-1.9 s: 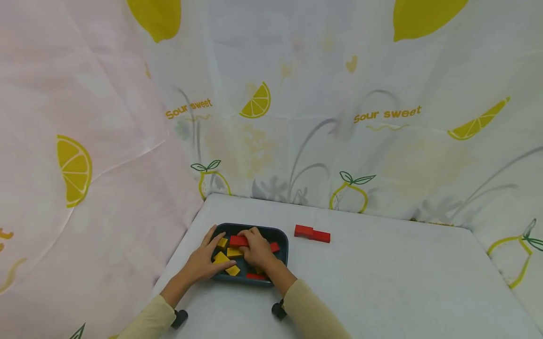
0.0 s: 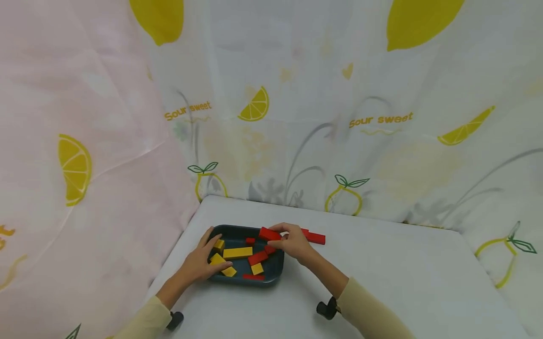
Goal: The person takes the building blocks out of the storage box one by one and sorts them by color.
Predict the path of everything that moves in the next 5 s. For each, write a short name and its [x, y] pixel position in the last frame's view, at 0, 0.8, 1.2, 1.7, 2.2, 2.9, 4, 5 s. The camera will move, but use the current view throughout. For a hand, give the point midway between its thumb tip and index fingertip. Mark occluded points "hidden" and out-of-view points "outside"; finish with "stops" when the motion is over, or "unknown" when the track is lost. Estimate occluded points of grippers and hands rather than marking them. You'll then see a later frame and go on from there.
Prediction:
red rectangular block: [270, 234] [321, 235] [335, 236] [340, 239] [338, 242] stops
right hand: [263, 237] [314, 239] [329, 239] [335, 243] [333, 245] [330, 244] stops

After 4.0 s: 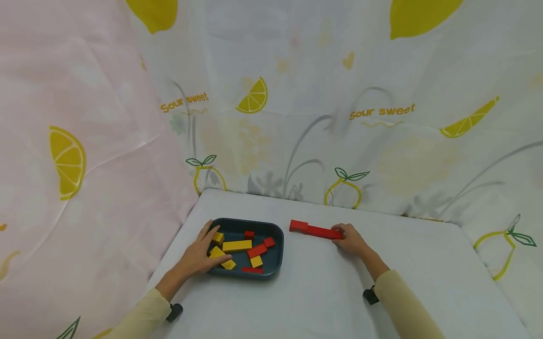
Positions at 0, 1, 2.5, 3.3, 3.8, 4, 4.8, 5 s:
right hand: [328, 236] [327, 237] [297, 230] [246, 247] [248, 254] [251, 253] [248, 253] [245, 247]

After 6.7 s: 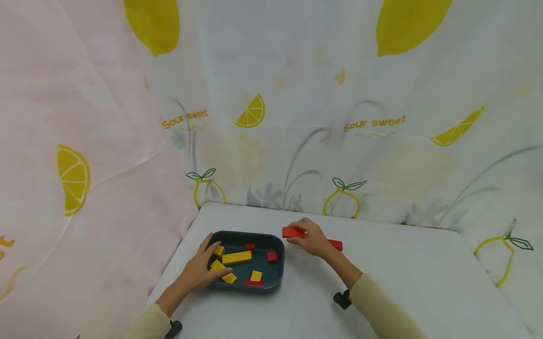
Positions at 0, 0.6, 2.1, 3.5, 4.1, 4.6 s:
red rectangular block: [293, 233] [316, 237] [357, 248] [352, 246] stops
right hand: [282, 236] [308, 240] [350, 251] [347, 250] stops

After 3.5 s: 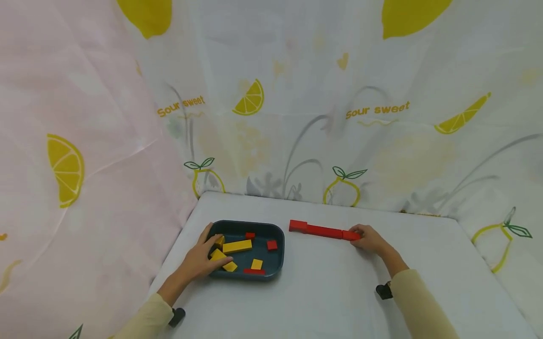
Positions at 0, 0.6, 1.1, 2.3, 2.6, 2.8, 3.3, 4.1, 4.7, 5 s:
right hand: [347, 239] [346, 238] [346, 238] [345, 237] [345, 236] [345, 235] [349, 222] [271, 244] [242, 275] [243, 277]

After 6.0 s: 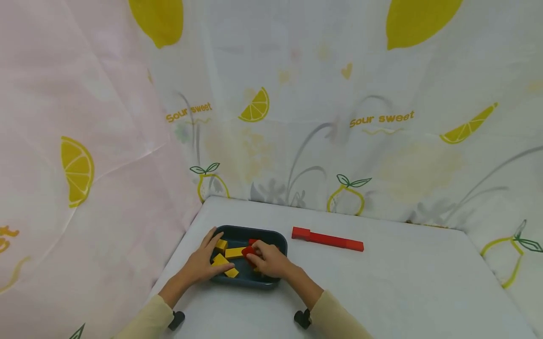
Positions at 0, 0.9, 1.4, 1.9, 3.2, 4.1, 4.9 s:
red rectangular block: [251, 250] [257, 238] [272, 231] [300, 233] [359, 240] [369, 243] [377, 246]
right hand: [243, 257] [250, 240] [265, 235] [288, 235] [347, 242] [358, 246] [368, 249]

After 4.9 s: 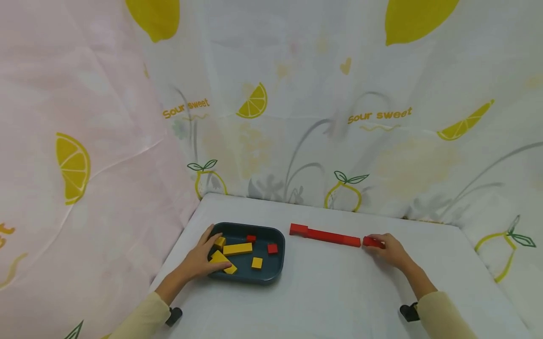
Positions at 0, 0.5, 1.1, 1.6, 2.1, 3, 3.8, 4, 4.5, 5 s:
right hand: [365, 245] [364, 247] [360, 246] [363, 245] [363, 244] [363, 245] [364, 243] [367, 241] [346, 221] [315, 225]

